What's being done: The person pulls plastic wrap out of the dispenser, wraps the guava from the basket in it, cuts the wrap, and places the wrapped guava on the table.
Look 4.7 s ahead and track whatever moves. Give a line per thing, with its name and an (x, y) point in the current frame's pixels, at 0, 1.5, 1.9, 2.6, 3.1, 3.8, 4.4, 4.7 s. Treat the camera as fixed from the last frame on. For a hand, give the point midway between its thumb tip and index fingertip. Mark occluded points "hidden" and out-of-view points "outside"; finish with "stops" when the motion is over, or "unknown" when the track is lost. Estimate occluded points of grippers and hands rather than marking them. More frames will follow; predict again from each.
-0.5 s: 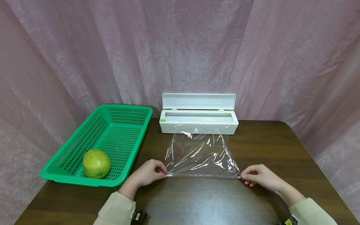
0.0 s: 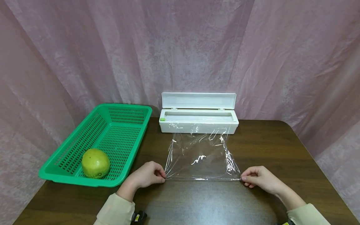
green pear-shaped guava: (96, 163) (96, 163) (96, 163) (96, 163) (96, 163) (96, 163) (96, 163) (103, 161)
left hand: (163, 178) (157, 149) (150, 147) (139, 145) (132, 146) (119, 144) (105, 144) (99, 150)

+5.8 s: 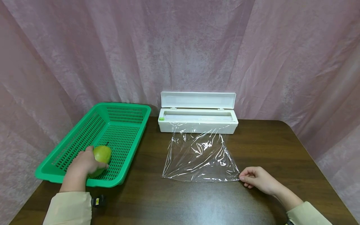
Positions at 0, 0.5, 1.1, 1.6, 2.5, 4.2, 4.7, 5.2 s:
green pear-shaped guava: (102, 156) (104, 156) (106, 149) (110, 147) (112, 142) (125, 135) (133, 135) (146, 134)
left hand: (99, 154) (102, 155) (104, 150) (109, 147) (111, 143) (121, 137) (129, 138) (141, 137)

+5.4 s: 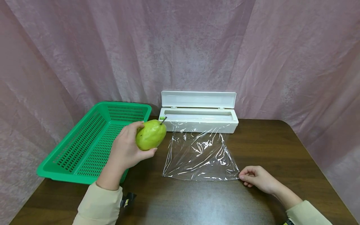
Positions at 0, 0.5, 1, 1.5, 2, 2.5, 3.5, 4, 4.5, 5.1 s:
green pear-shaped guava: (151, 135) (161, 136) (168, 138) (174, 140) (181, 141) (188, 144) (200, 145) (203, 145) (203, 141) (201, 141)
left hand: (148, 137) (158, 139) (165, 141) (172, 141) (179, 142) (185, 145) (197, 145) (200, 145) (201, 143) (195, 143)

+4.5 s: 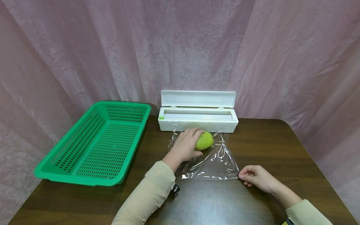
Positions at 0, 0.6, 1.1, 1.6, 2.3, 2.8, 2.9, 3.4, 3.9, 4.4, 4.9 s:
clear plastic wrap sheet: (204, 159) (202, 159) (201, 159) (201, 159) (201, 158) (201, 157) (201, 157) (202, 155) (204, 153) (216, 144) (216, 142)
left hand: (201, 142) (195, 143) (186, 146) (178, 162) (168, 176) (168, 171) (169, 168) (171, 155) (169, 146) (168, 138) (170, 132)
right hand: (237, 177) (237, 177) (237, 177) (237, 176) (237, 177) (238, 173) (238, 170) (240, 160) (237, 148) (237, 139) (234, 133)

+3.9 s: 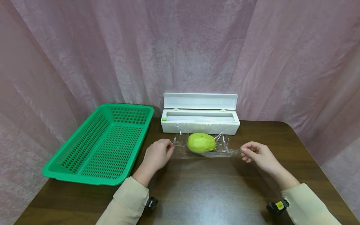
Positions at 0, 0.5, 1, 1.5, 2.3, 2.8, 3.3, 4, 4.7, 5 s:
clear plastic wrap sheet: (206, 154) (217, 145) (217, 143) (219, 143) (184, 142) (186, 137) (224, 139) (184, 128) (201, 129) (202, 131)
left hand: (171, 147) (171, 139) (172, 133) (174, 135) (175, 135) (182, 134) (197, 141) (199, 140) (200, 143) (200, 148)
right hand: (239, 150) (238, 140) (236, 134) (235, 135) (200, 143) (200, 142) (199, 139) (202, 140) (202, 144) (201, 148)

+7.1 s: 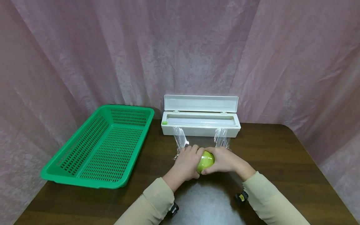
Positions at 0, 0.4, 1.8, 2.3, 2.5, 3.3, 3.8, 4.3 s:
green pear-shaped guava: (205, 161) (206, 159) (204, 155) (204, 158) (204, 160) (204, 167) (204, 172) (207, 166)
left hand: (199, 162) (199, 159) (199, 155) (199, 158) (199, 160) (199, 170) (201, 173) (202, 166)
right hand: (201, 163) (202, 155) (202, 155) (201, 159) (201, 161) (201, 169) (203, 171) (203, 164)

